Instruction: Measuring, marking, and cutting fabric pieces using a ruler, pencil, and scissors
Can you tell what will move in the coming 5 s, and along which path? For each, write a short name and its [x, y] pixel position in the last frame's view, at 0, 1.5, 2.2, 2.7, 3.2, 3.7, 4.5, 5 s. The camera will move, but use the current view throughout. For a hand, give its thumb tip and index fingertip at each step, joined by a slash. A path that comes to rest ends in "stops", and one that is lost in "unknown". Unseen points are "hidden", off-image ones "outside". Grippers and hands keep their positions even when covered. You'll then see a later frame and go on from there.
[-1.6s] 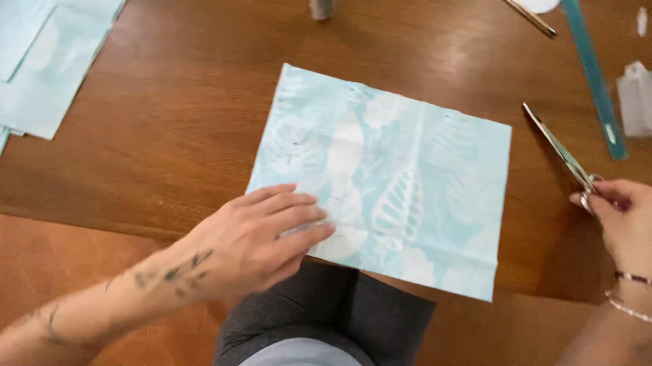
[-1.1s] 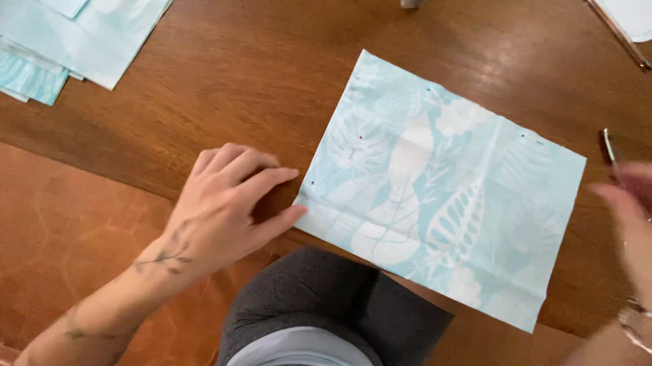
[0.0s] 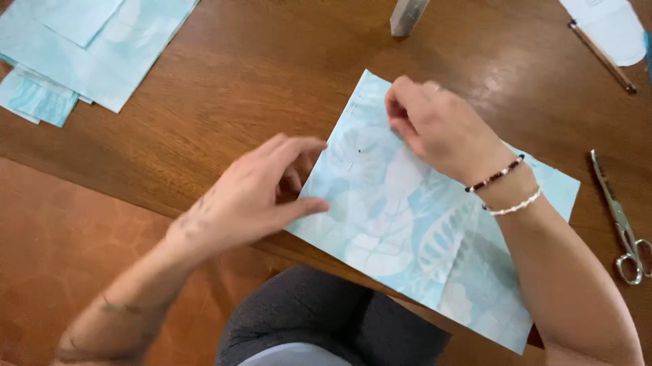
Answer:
pale turquoise fabric rectangle: [433, 213] [436, 204] [435, 225] [439, 231] [438, 234] [443, 232] [446, 222] [430, 219]
left hand: [323, 202]/[326, 152] [390, 161]/[395, 130] [385, 137]/[383, 145] [379, 142]/[374, 145] [435, 124]/[435, 114] [464, 131]/[466, 136] [440, 116]/[442, 121] [505, 174]/[500, 149]
right hand: [395, 120]/[392, 121] [428, 113]/[426, 101] [413, 120]/[409, 119] [428, 127]/[424, 121] [460, 144]/[457, 150] [472, 130]/[476, 128] [549, 149]/[546, 151] [574, 153]/[559, 161]

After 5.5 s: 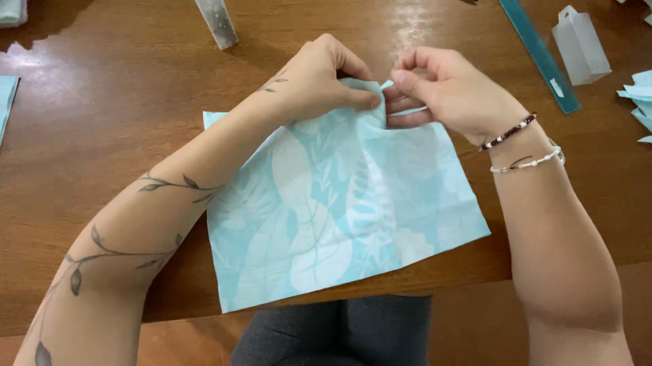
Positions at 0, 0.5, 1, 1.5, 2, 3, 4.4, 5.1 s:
pale turquoise fabric rectangle: [341, 198] [343, 200] [342, 199] [339, 198] [343, 192] [343, 192] [84, 280] outside
stack of cut turquoise fabric pieces: [7, 102] [7, 102] [7, 102] [7, 102] [7, 102] [7, 102] [7, 102] outside
left hand: [370, 103]/[370, 106] [374, 108]/[380, 104] [368, 105]/[377, 102] [368, 98]/[374, 93] outside outside outside outside
right hand: [392, 77]/[394, 84] [389, 90]/[391, 100] [420, 87]/[421, 98] [382, 87]/[385, 80] [381, 63]/[382, 63] [392, 78]/[406, 63] [263, 286]/[199, 236] [217, 300]/[138, 257]

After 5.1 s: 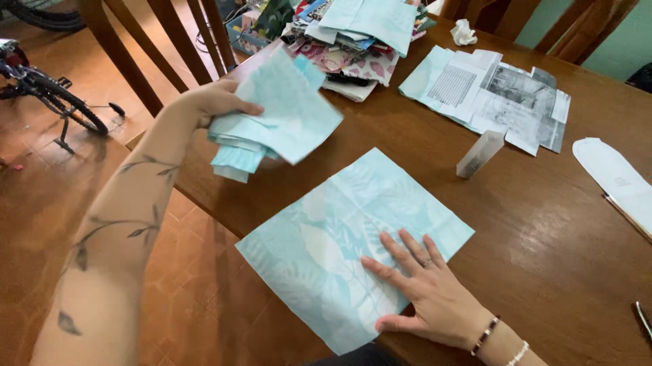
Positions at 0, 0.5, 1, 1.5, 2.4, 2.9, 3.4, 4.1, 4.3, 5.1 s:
pale turquoise fabric rectangle: [354, 244] [354, 244] [354, 244] [332, 215] [305, 141] stops
stack of cut turquoise fabric pieces: [275, 112] [339, 215] [341, 212] [336, 204] [355, 159] stops
L-shaped turquoise leaf-print fabric: [372, 17] [372, 17] [372, 17] [372, 17] [372, 17] [372, 17] [371, 19] [448, 258] [456, 276] [463, 284]
left hand: [263, 112]/[257, 100] [328, 206]/[329, 195] [331, 199]/[321, 165] [349, 258]/[359, 205] [387, 139]/[386, 119] [419, 89]/[410, 84] [400, 31]/[399, 25] outside/[498, 335] [441, 321]/[452, 271] [453, 332]/[446, 243]
right hand: [375, 326]/[363, 259] [350, 288]/[352, 235] [365, 278]/[379, 250] [405, 277]/[445, 297] [505, 292]/[531, 314] [485, 321]/[519, 342] unknown

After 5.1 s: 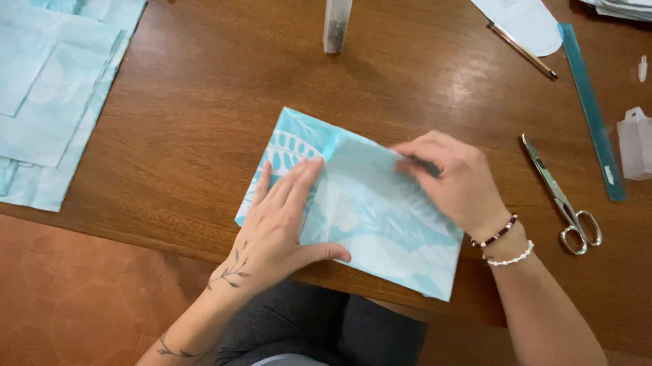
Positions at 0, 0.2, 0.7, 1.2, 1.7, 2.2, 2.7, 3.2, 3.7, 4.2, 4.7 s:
L-shaped turquoise leaf-print fabric: [351, 203] [351, 197] [332, 182] [300, 175] [308, 188] [336, 210] [349, 201] [377, 194] [400, 195] [399, 189] [401, 180]
white oval paper pattern: [522, 20] [522, 20] [522, 20] [522, 20] [522, 20] [522, 20] [522, 20] [522, 20] [516, 15] [512, 11] [509, 9]
left hand: [351, 259]/[322, 163] [348, 253]/[314, 158] [250, 207]/[240, 165] [351, 251]/[346, 201] [350, 258]/[347, 198] [340, 295]/[349, 245] [208, 196]/[137, 149] [343, 257]/[347, 222] [377, 304]/[375, 226] [399, 300]/[394, 223] [392, 281]/[397, 212]
right hand: [402, 169]/[394, 159] [444, 155]/[438, 156] [579, 96]/[546, 100] [372, 252]/[362, 189] [394, 216]/[395, 220] [458, 79]/[457, 82] [354, 259]/[341, 184] [417, 175]/[386, 152] [436, 203]/[436, 179] [440, 202]/[434, 176] [532, 26]/[543, 24]

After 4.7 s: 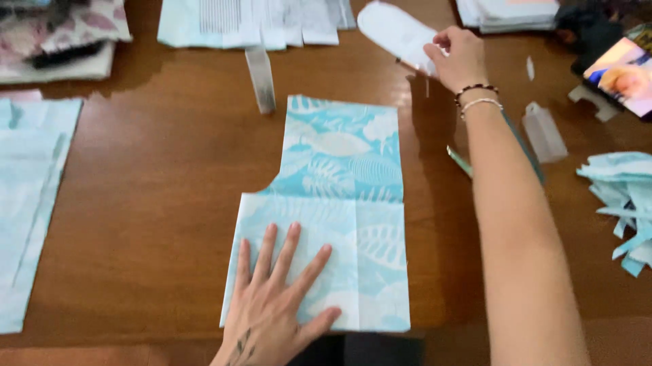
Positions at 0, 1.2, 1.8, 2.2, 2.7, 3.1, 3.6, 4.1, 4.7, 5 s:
white oval paper pattern: [402, 37] [320, 265] [323, 261] stops
left hand: [341, 311]/[329, 246] [317, 340]/[311, 327] [356, 300]/[347, 256] [341, 291]/[346, 259] [354, 293]/[347, 259] [337, 298]/[328, 246] [340, 295]/[324, 241] [352, 284]/[360, 247] [360, 296]/[362, 247] [360, 296]/[363, 247]
right hand: [426, 48]/[435, 45] [350, 242]/[350, 236] [350, 244]/[352, 224] [365, 250]/[360, 223] [353, 290]/[364, 252] [363, 302]/[371, 252] [365, 304]/[372, 252] [364, 302]/[374, 252] stops

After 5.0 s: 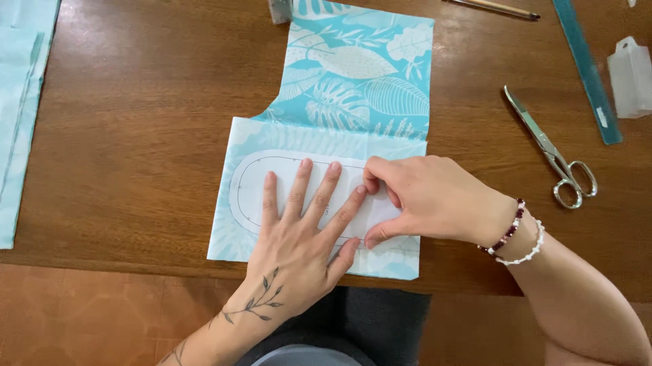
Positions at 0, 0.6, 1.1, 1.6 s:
left hand: [359, 242]/[366, 187] [358, 240]/[365, 190] [319, 236]/[326, 195] [303, 238]/[307, 204]
right hand: [366, 246]/[382, 196] [370, 220]/[343, 169] [372, 228]/[341, 174] [373, 236]/[338, 189]

